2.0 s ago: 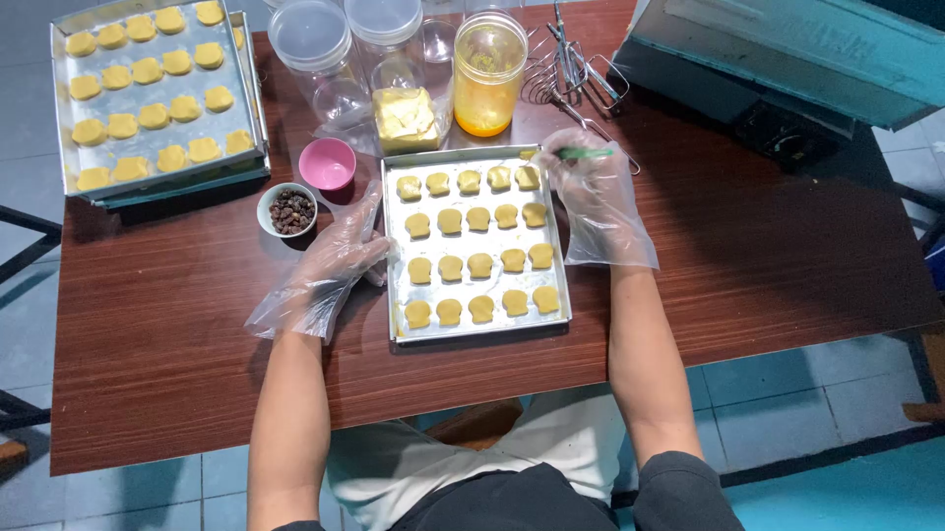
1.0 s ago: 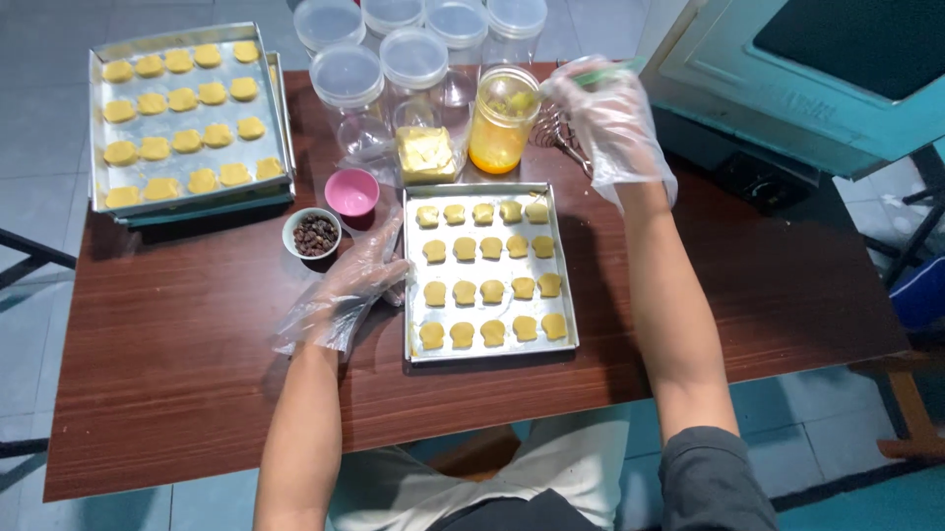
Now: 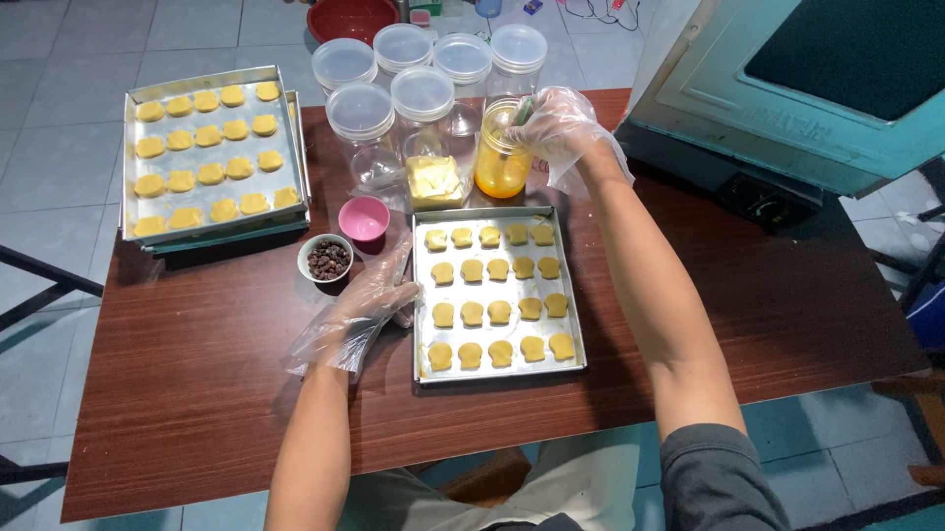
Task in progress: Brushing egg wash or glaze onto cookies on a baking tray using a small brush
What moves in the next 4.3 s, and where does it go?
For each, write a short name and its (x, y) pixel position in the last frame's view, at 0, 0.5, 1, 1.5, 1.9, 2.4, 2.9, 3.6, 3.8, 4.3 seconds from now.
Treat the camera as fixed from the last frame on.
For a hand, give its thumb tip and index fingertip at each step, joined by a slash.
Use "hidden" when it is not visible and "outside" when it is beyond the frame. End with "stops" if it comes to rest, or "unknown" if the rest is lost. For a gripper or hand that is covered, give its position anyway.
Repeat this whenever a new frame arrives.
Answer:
small green-handled pastry brush: (523, 118) (521, 117) (522, 122) (523, 123) (521, 122) (530, 106) (527, 115) (533, 109) (531, 111) (540, 106)
left hand: (424, 287)/(418, 234) (419, 292)/(419, 233) (431, 305)/(432, 243) (422, 288)/(419, 232) stops
right hand: (501, 134)/(514, 133) (499, 131)/(510, 139) (519, 107)/(522, 112) (522, 103)/(524, 108) (519, 103)/(525, 110) (528, 89)/(531, 100) (529, 96)/(531, 100) (535, 90)/(530, 97) (533, 95)/(529, 99) (542, 83)/(537, 94)

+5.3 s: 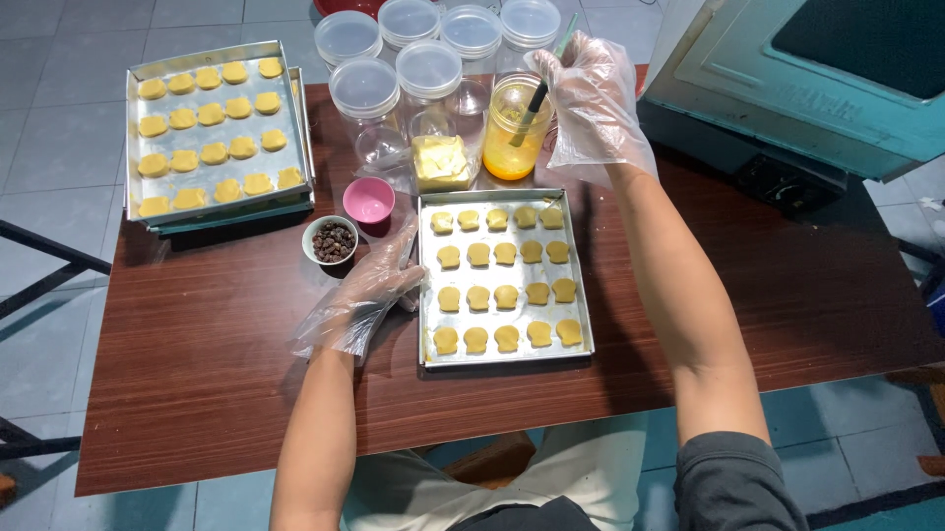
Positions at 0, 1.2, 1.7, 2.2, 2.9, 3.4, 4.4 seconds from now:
small green-handled pastry brush: (542, 91) (508, 209) (501, 217) (492, 229) (487, 237) (487, 235) (502, 231)
right hand: (534, 52)/(563, 84) (477, 214)/(488, 196) (467, 224)/(486, 211) (461, 232)/(478, 222) (463, 238)/(477, 231) (459, 240)/(474, 232) (474, 237)/(484, 227)

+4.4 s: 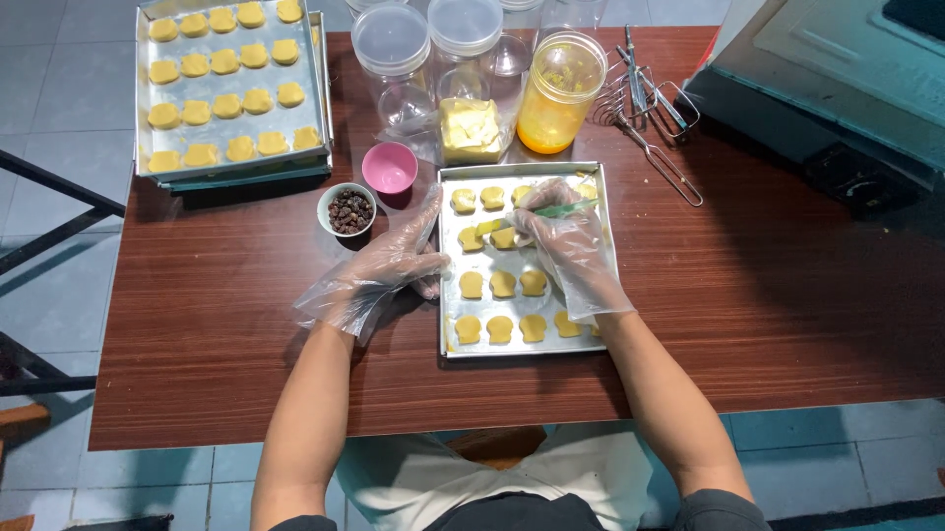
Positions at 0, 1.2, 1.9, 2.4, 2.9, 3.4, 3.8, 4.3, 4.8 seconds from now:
small green-handled pastry brush: (533, 215) (530, 215) (534, 219) (536, 229) (528, 238) (521, 248) (514, 246) stops
right hand: (502, 221)/(513, 209) (501, 211)/(518, 205) (506, 222)/(515, 209) (517, 235)/(519, 226) (511, 246)/(513, 240) (504, 252)/(506, 245) (497, 255)/(496, 249) (495, 256)/(490, 247) (500, 250)/(498, 243)

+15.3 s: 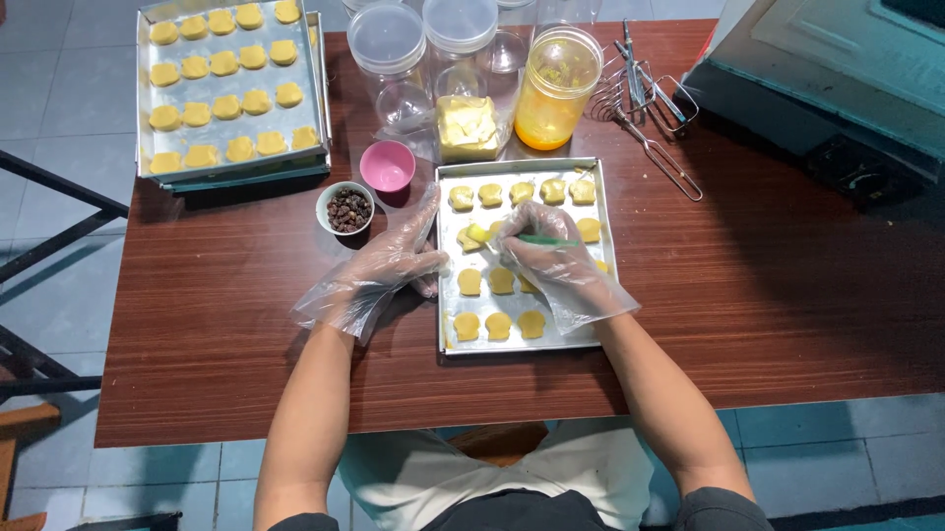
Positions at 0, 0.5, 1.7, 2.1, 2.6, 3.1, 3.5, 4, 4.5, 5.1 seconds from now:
right hand: (490, 252)/(493, 246) (498, 239)/(495, 228) (499, 248)/(495, 240) (503, 237)/(501, 228) (490, 246)/(498, 240) (492, 248)/(495, 236) (500, 241)/(514, 234) (502, 241)/(513, 236) (498, 254)/(503, 248) (499, 249)/(502, 239)

